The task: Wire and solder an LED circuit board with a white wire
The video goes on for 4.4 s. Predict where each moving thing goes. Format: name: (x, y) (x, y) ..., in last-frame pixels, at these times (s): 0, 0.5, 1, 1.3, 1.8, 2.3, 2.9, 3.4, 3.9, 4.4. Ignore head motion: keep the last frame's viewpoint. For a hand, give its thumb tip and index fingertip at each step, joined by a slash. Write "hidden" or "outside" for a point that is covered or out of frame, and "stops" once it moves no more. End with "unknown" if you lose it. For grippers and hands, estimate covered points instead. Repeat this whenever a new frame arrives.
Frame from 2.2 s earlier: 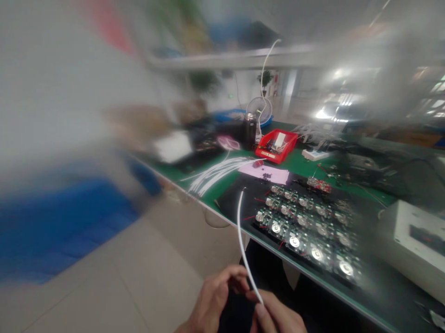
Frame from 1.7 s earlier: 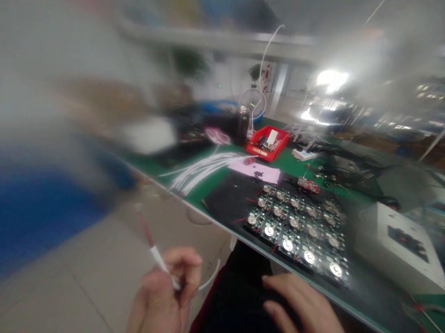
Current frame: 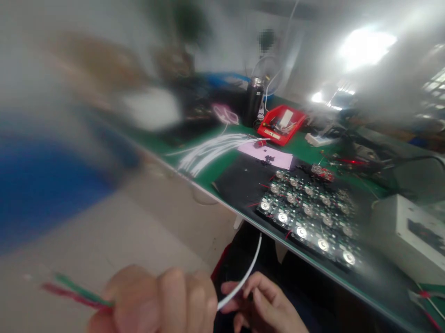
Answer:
white cable with red and green leads: hidden (253, 314) (292, 308) (317, 304) (298, 307) (300, 312) (304, 314) (304, 318) (310, 319) (307, 323)
right hand: (263, 286)/(251, 291) (319, 286)/(303, 286) unknown

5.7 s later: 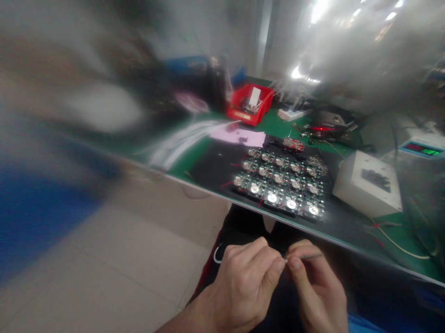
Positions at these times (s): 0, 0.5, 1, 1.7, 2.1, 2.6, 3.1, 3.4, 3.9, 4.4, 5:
white cable with red and green leads: (257, 260) (254, 261) (240, 227) (226, 215) (229, 218) (229, 217) (220, 222) (235, 232) (238, 233) (238, 236) (241, 235)
small red ring: hidden hidden hidden hidden hidden hidden hidden hidden (281, 224) (276, 229) (269, 236)
left hand: (277, 265)/(281, 272) (273, 262)/(274, 273) (249, 229)/(255, 227) (235, 213)/(239, 215) (236, 215)/(241, 217) (237, 216)/(241, 217) (239, 221)/(246, 209) (252, 232)/(261, 218) (256, 234)/(265, 222) (255, 240)/(266, 226) (256, 243)/(262, 232)
right hand: (293, 258)/(292, 264) (290, 255)/(290, 261) (314, 175)/(314, 174) (290, 142)/(295, 142) (289, 145)/(293, 143) (287, 145)/(291, 143) (291, 180)/(295, 178) (280, 220)/(280, 216) (284, 226)/(283, 220) (277, 232)/(282, 229) (272, 241)/(276, 245)

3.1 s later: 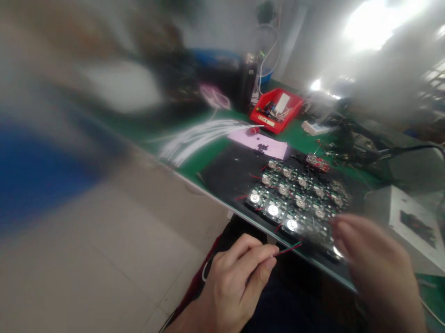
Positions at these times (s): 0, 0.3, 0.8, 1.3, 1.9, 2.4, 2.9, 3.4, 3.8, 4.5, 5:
white cable with red and green leads: (243, 261) (261, 280) (266, 283) (263, 285) (269, 286) (270, 295) (269, 296) (268, 298) (266, 300) (272, 303) (271, 303)
small red ring: hidden hidden (326, 284) (316, 286) (310, 299) (307, 307) (313, 310) (307, 312) (304, 311) (314, 321) (309, 319)
left hand: (267, 265)/(280, 251) (286, 288)/(303, 273) (290, 290)/(307, 279) (286, 295)/(305, 282) (288, 302)/(299, 291) (290, 311)/(301, 307) (289, 311)/(305, 305) (284, 311)/(304, 307) (289, 314)/(305, 312) (294, 324)/(309, 326) (286, 321)/(310, 331)
right hand: (337, 220)/(336, 214) (324, 278)/(320, 267) (332, 290)/(328, 277) (320, 294)/(321, 286) (316, 310)/(320, 317) (316, 320)/(314, 322) (318, 321)/(327, 330) (311, 323)/outside (307, 320)/outside (315, 323)/(321, 331) (312, 324)/outside

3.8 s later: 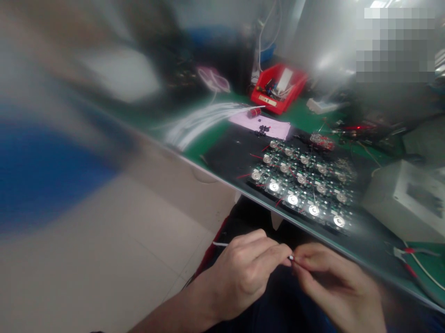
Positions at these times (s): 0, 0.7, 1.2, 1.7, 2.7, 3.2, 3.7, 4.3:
white cable with red and green leads: (261, 252) (266, 254) (266, 254) (267, 252) (276, 257) (262, 237) (271, 240) (300, 252)
LED circuit board in black housing: (339, 221) (339, 221) (339, 221) (339, 221) (339, 221) (339, 221) (347, 227) (370, 252)
small red ring: (294, 260) (303, 267) (298, 266) (299, 261) (303, 264) (275, 231) (284, 235) (310, 251)
left hand: (280, 261)/(295, 259) (284, 269)/(297, 269) (278, 267)/(298, 272) (289, 265)/(295, 259) (300, 274)/(305, 258) (279, 239)/(282, 233) (289, 243)/(289, 237) (310, 259)/(322, 255)
right hand: (297, 266)/(304, 275) (303, 267)/(309, 275) (300, 268)/(303, 277) (304, 270)/(309, 269) (312, 269)/(315, 269) (354, 233)/(361, 221) (347, 240)/(359, 232) (409, 251)/(370, 236)

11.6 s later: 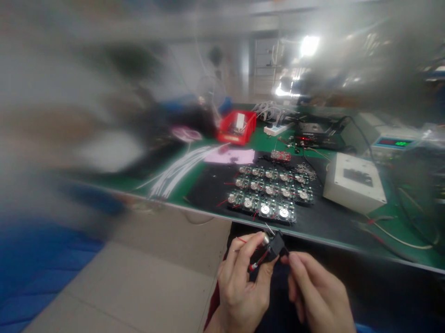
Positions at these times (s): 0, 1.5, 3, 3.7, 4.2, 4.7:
white cable with red and green leads: (245, 270) (251, 260) (258, 267) stops
LED circuit board in black housing: (273, 247) (294, 260) (309, 257) (304, 266) (307, 276) (306, 277)
small red ring: (251, 268) (268, 247) hidden hidden hidden hidden
metal tweezers: (285, 250) (327, 219) stops
left hand: (266, 258)/(264, 238) (295, 269)/(276, 235) (279, 270)/(288, 254) (280, 274)/(290, 266) (280, 278)/(291, 264) (278, 278)/(288, 269)
right hand: (292, 255)/(283, 260) (306, 248)/(282, 247) (315, 252)/(308, 237) (301, 277)/(304, 247) (297, 288)/(304, 252) (299, 286)/(301, 250)

